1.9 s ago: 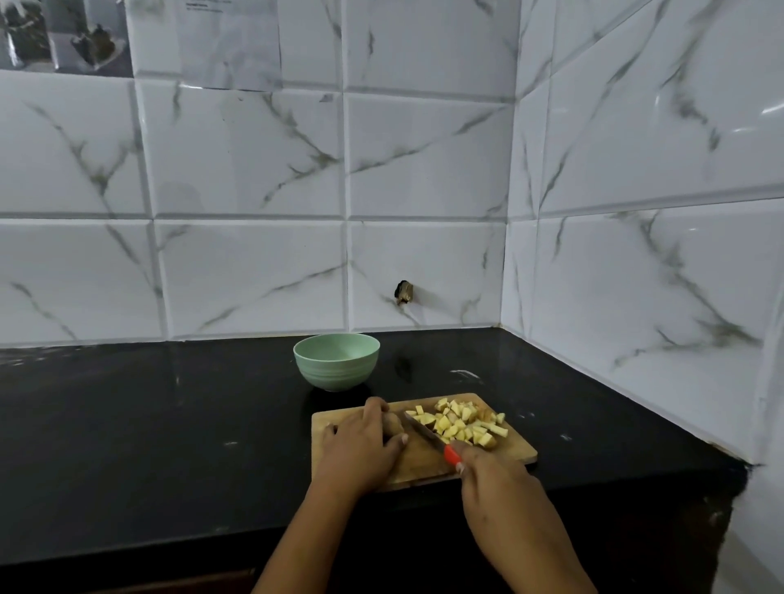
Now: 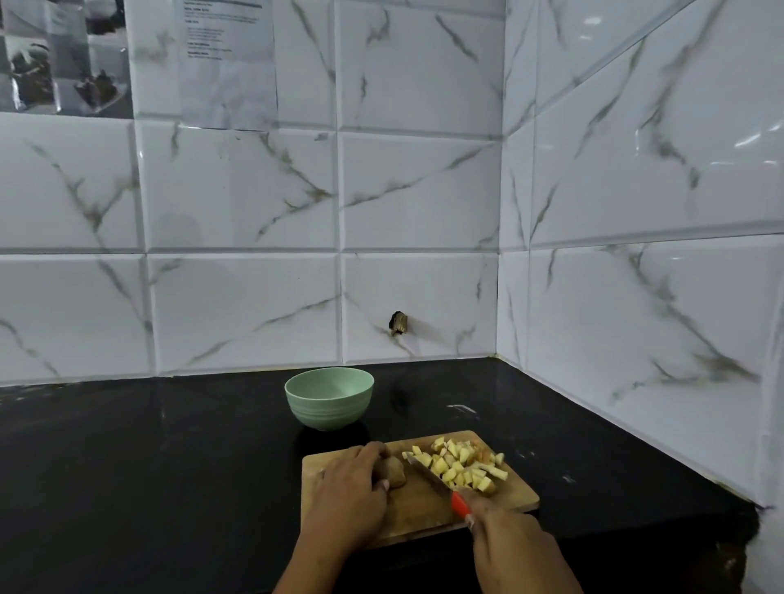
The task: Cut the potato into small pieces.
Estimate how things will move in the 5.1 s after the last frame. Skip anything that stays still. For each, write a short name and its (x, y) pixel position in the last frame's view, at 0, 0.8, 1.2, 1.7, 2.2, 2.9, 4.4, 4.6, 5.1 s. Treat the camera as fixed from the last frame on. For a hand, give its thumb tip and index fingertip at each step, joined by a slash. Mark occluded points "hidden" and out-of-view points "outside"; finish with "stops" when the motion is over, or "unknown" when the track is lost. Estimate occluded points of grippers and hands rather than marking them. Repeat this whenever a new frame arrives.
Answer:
red-handled knife: (454, 497) (464, 490) (436, 484) (439, 468) (430, 487) (413, 486) (413, 484) (408, 482) (417, 489)
left hand: (388, 473)/(387, 436) (399, 482)/(407, 455) (392, 475)/(385, 452) (392, 472)/(385, 450) (409, 476)/(399, 457) (391, 478)/(396, 451) (389, 478)/(390, 450) stops
right hand: (455, 508)/(477, 515) (484, 485)/(476, 445) (446, 497)/(432, 456) (452, 484)/(440, 439) (447, 491)/(431, 446) (426, 542)/(412, 457) (426, 488)/(412, 439) (419, 490)/(406, 436) (423, 514)/(402, 473)

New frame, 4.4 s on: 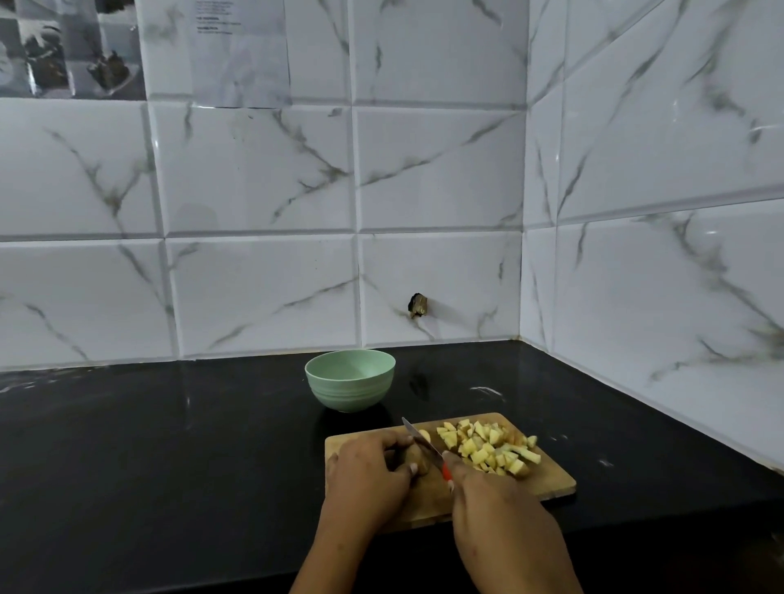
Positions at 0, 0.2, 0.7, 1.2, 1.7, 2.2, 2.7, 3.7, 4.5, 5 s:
red-handled knife: (441, 465) (436, 463) (446, 471) (456, 479) (485, 493) (439, 473) (412, 445) (435, 468) (444, 469) (450, 469)
brown-skinned potato half: (415, 458) (416, 459) (416, 460) (410, 458) (407, 458) (410, 461) (407, 460) (410, 465) (408, 460) (399, 457)
left hand: (415, 459)/(416, 431) (414, 460)/(417, 430) (414, 457)/(414, 430) (416, 458)/(414, 435) (415, 460)/(414, 438) (412, 460)/(412, 437) (413, 459)/(415, 439) (404, 455)/(406, 438) stops
right hand: (456, 470)/(440, 419) (448, 472)/(433, 417) (453, 497)/(429, 454) (465, 466)/(447, 439) (491, 478)/(472, 471) (446, 491)/(445, 481) (434, 495)/(426, 473) (441, 480)/(447, 492) (439, 528)/(438, 504) (455, 464)/(469, 475)

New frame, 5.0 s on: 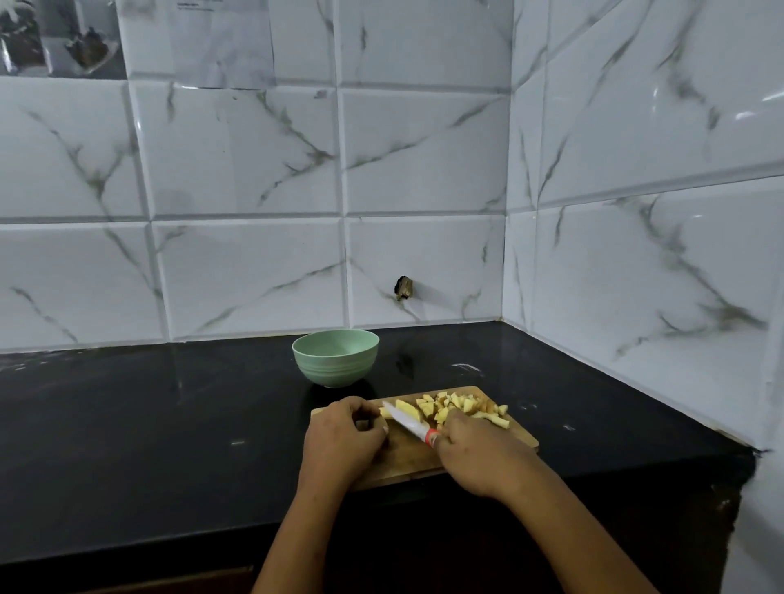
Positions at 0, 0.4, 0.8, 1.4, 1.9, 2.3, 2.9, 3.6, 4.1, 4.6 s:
red-handled knife: (424, 432) (430, 446) (457, 444) (396, 429) (386, 422) (391, 435) (424, 440) (448, 449) (412, 442) (409, 444)
brown-skinned potato half: (379, 424) (396, 430) (393, 419) (382, 430) (378, 432) (376, 429) (380, 426) (384, 425) (376, 432) (375, 432)
left hand: (385, 419)/(381, 405) (400, 425)/(418, 405) (390, 418)/(409, 385) (373, 422)/(382, 409) (375, 422)/(382, 412) (378, 422)/(381, 413) (379, 415)/(378, 403) (384, 418)/(386, 409) (385, 434)/(381, 422) (384, 426)/(384, 419)
right hand: (428, 427)/(442, 438) (432, 444)/(442, 459) (462, 436)/(482, 465) (401, 446)/(403, 436) (399, 442)/(395, 433) (409, 472)/(404, 462) (428, 435)/(432, 439) (451, 434)/(446, 418) (415, 447)/(406, 406) (412, 463)/(412, 449)

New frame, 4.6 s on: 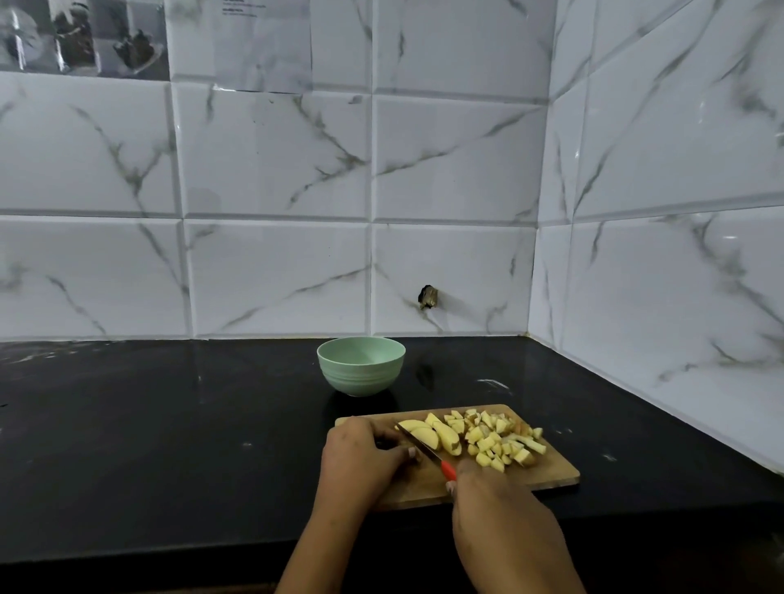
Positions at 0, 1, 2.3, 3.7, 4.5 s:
red-handled knife: (441, 464) (440, 477) (428, 456) (478, 452) (508, 444)
brown-skinned potato half: (404, 448) (406, 444) (405, 448) (402, 445) (423, 422)
left hand: (414, 442)/(414, 435) (414, 440)/(413, 435) (403, 440)/(408, 432) (408, 448)/(413, 428) (433, 424)/(444, 406)
right hand: (445, 486)/(443, 470) (457, 520)/(452, 505) (436, 476)/(433, 465) (484, 451)/(491, 472) (516, 442)/(513, 443)

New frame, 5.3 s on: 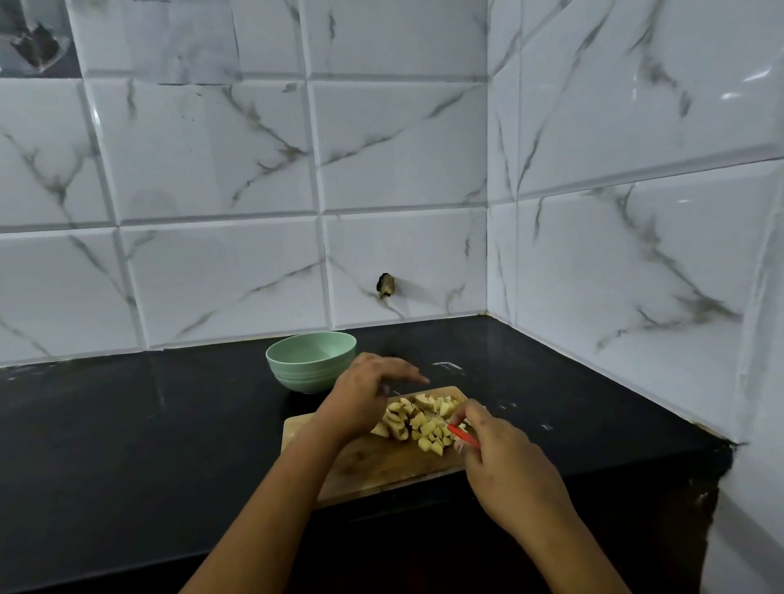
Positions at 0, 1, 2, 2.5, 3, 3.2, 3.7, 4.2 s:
red-handled knife: (451, 427) (488, 423) (466, 431) (411, 459) (380, 471) (369, 468) (426, 460) (459, 467)
potato slice: hidden hidden hidden (349, 452) (347, 453) (349, 455) (357, 449) (382, 429)
left hand: (381, 389)/(427, 379) (397, 410)/(409, 404) (398, 411)/(402, 407) (358, 444)/(354, 447) (349, 442)/(354, 440) (348, 441)/(352, 440) (354, 432)/(353, 428) (383, 424)/(385, 418)
right hand: (452, 432)/(446, 416) (494, 427)/(486, 418) (471, 437)/(464, 427) (414, 460)/(408, 448) (388, 479)/(375, 453) (382, 485)/(368, 455) (432, 455)/(417, 437) (474, 461)/(466, 466)

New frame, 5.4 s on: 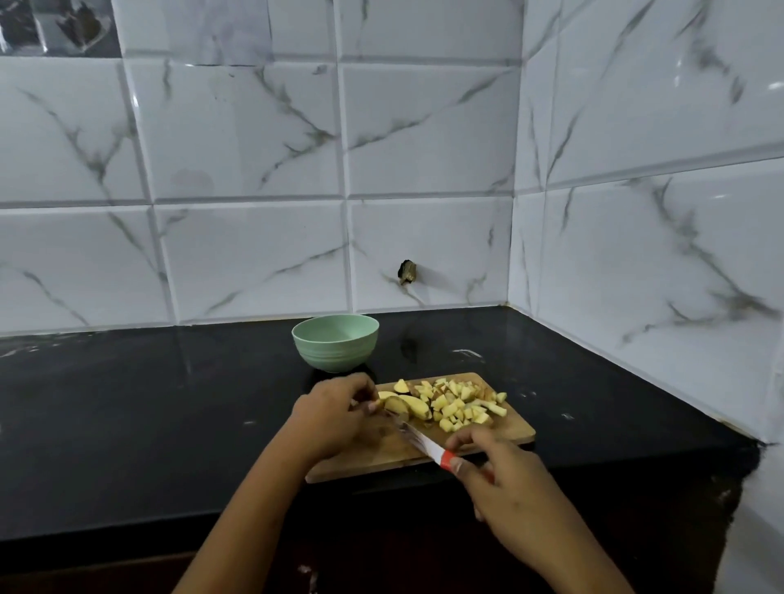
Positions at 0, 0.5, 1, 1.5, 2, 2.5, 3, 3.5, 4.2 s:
red-handled knife: (439, 454) (427, 435) (393, 439) (417, 446) (392, 435) (466, 435) (484, 422) (482, 415) (489, 416)
potato slice: (374, 404) (387, 427) (382, 425) (386, 427) (386, 425) (389, 426) hidden hidden hidden
left hand: (374, 400)/(378, 401) (380, 413)/(385, 406) (374, 414)/(378, 412) (388, 416)/(381, 418) (386, 417)/(383, 422) (391, 409)/(392, 405) (423, 405)/(430, 399) (433, 387)/(445, 387) (407, 375)/(424, 377)
right hand: (446, 453)/(440, 448) (430, 438)/(424, 395) (413, 475)/(398, 413) (429, 452)/(416, 402) (418, 475)/(401, 418) (480, 443)/(464, 408) (500, 432)/(484, 407) (498, 425)/(484, 404) (501, 425)/(493, 409)

